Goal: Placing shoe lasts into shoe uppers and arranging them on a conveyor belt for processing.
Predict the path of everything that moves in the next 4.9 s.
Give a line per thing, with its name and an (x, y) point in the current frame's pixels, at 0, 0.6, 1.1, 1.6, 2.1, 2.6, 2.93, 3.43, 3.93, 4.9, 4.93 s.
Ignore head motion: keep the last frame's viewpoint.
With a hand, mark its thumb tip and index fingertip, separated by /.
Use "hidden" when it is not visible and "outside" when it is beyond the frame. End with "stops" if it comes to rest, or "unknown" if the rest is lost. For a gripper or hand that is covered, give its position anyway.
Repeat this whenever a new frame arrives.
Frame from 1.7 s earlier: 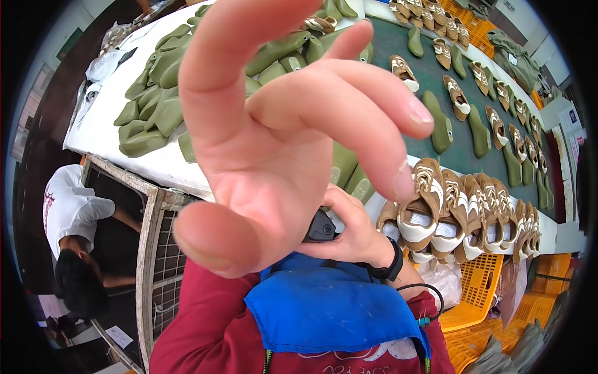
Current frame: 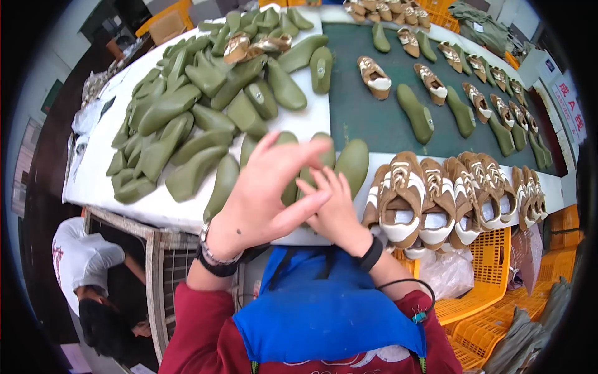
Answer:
green plastic shoe last: (351, 166) (351, 166) (344, 175) (363, 152) (355, 111) (351, 111) (362, 106) stops
brown and white shoe upper: (237, 47) (237, 47) (237, 47) (237, 47) (237, 47) (237, 47) (237, 47) (237, 47) (266, 79) (409, 286) (407, 285)
brown and white shoe upper: (271, 44) (271, 44) (271, 44) (271, 44) (271, 44) (271, 44) (271, 44) (271, 44) (269, 45) (383, 200) (381, 199)
left hand: (316, 216)/(316, 153) (294, 200)/(288, 177) (315, 205)/(308, 180) (315, 204)/(309, 179) (312, 207)/(307, 182) (309, 207)/(304, 183) (309, 203)/(306, 179) (302, 213)/(300, 182) (251, 50)/(247, 35) (360, 241)/(360, 236) (361, 248)/(361, 242)
right hand: (298, 210)/(300, 182) (318, 221)/(324, 194) (325, 225)/(333, 208) (385, 145)/(389, 148) (349, 130)/(348, 125) (355, 129)/(346, 123) (385, 124)/(375, 110) (451, 231)/(450, 223) (438, 283)/(436, 284) (486, 243)/(483, 227) (484, 237)/(483, 214)

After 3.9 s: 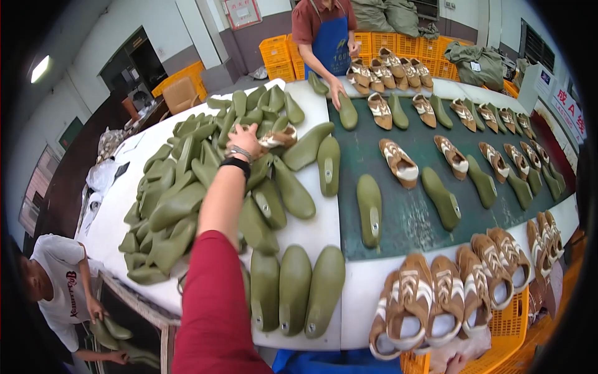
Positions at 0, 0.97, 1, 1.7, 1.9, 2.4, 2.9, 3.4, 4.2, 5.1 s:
brown and white shoe upper: (274, 199) outside outside outside outside (383, 347) (343, 329) (343, 297) (334, 290) (346, 301)
brown and white shoe upper: (278, 138) (391, 322) (390, 321) (330, 298) (358, 282) (410, 272) (383, 272) (414, 268) (435, 277) (446, 292)
left hand: (259, 147)/(254, 128) (364, 365)/(363, 364) (364, 368)/(364, 367) (305, 352)/(300, 349) (318, 349)/(312, 347) (344, 335)/(350, 324) (332, 305)/(342, 289) (300, 284)/(324, 269) (327, 285)/(339, 273) (327, 287)/(354, 280)
right hand: (456, 355)/(454, 355) (495, 333)/(496, 317) (492, 335)/(494, 310) (370, 326)/(391, 251) (454, 286)/(440, 245) (408, 358)/(447, 310) (393, 347)/(424, 328) (410, 343)/(437, 333) (424, 342)/(450, 329) (354, 373)/(358, 353)

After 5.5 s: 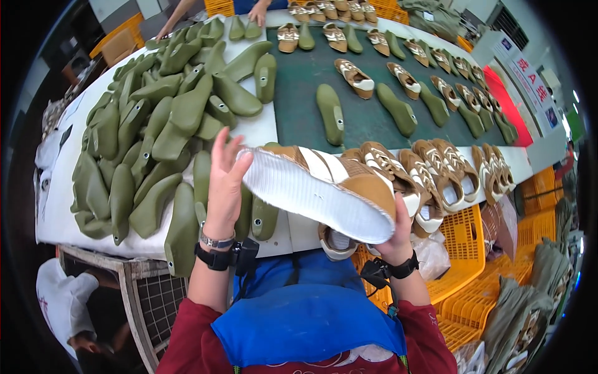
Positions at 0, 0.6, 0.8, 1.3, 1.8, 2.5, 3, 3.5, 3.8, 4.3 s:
brown and white shoe upper: (322, 192) (324, 202) (348, 206) (320, 69) (304, 75) stops
left hand: (238, 149)/(220, 133) (249, 160)/(262, 159) (261, 202)/(251, 178) (273, 214)/(261, 189) (273, 220)/(262, 198) (263, 209)/(252, 187) (267, 212)/(255, 189) unknown
right hand: (396, 190)/(364, 179) (406, 198)/(374, 190) (420, 215)/(400, 204) (329, 76)/(331, 67) (315, 92)/(310, 86) (468, 251)/(459, 237) (375, 261)/(381, 261) (373, 244)/(379, 244) (379, 244)/(386, 241) (377, 244)/(381, 245)

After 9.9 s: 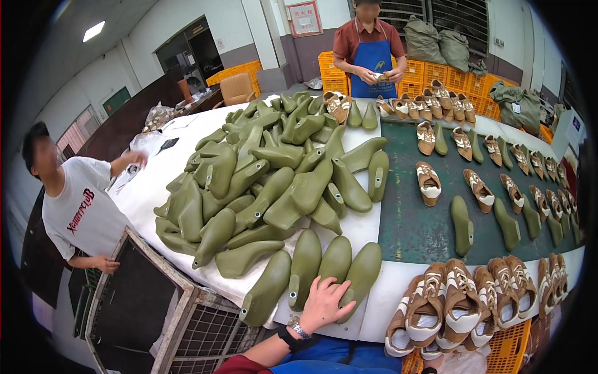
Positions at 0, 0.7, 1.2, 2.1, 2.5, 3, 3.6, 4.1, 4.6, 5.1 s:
green plastic shoe last: (361, 278) (361, 278) (361, 278) (361, 278) (361, 278) (376, 242) (410, 217) (425, 222) stops
brown and white shoe upper: (461, 297) (461, 297) (461, 297) (461, 297) (461, 297) (461, 297) (461, 297) (461, 297) (461, 272) (401, 192)
left hand: (353, 302)/(349, 282) (352, 302)/(348, 283) (351, 303)/(347, 284) (350, 302)/(346, 283) (348, 304)/(353, 282) (369, 235)/(372, 228) (410, 225)/(410, 213) (439, 256)/(441, 239) (447, 296)/(447, 284) (397, 207)/(396, 198)
right hand: (428, 345)/(434, 344) (423, 352)/(433, 350) (419, 350)/(433, 349) (425, 348)/(429, 351) (429, 348)/(431, 349) (420, 351)/(424, 351) (423, 349)/(428, 347) (419, 353)/(423, 354) (425, 348)/(429, 350) (421, 350)/(425, 348)

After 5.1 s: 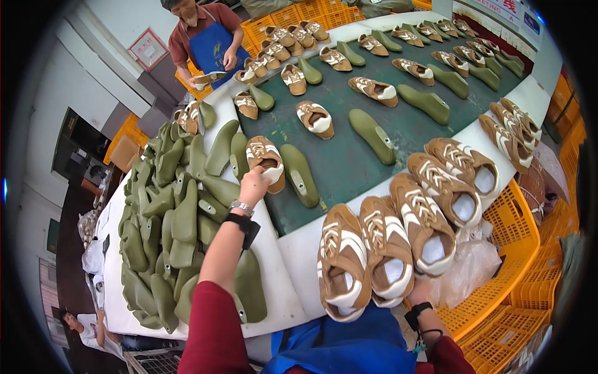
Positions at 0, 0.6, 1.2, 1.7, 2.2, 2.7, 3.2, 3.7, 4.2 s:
green plastic shoe last: (249, 285) (249, 285) (249, 285) (270, 282) (276, 267) stops
green plastic shoe last: (220, 283) (220, 283) (220, 283) (241, 278) (252, 273) stops
green plastic shoe last: (211, 319) (211, 319) (211, 319) (211, 319) (211, 319) (220, 311) (225, 280) stops
green plastic shoe last: (186, 299) (186, 299) (186, 299) (186, 299) (186, 299) (186, 299) (190, 296) (214, 298) (205, 306)
left hand: (270, 178)/(265, 170) (275, 194)/(271, 172) (253, 300)/(232, 289) (274, 303)/(261, 300) (232, 313)/(209, 302) (230, 324)/(215, 309) (208, 301)/(185, 288) (210, 303)/(215, 300) (258, 305)/(234, 285)
right hand: (407, 279)/(411, 274) (408, 281)/(413, 278) (410, 275)/(420, 268) (409, 277)/(421, 270) (410, 277)/(421, 270) (416, 271)/(423, 260) (413, 274)/(422, 265) (412, 275)/(419, 273) (412, 276)/(418, 273)

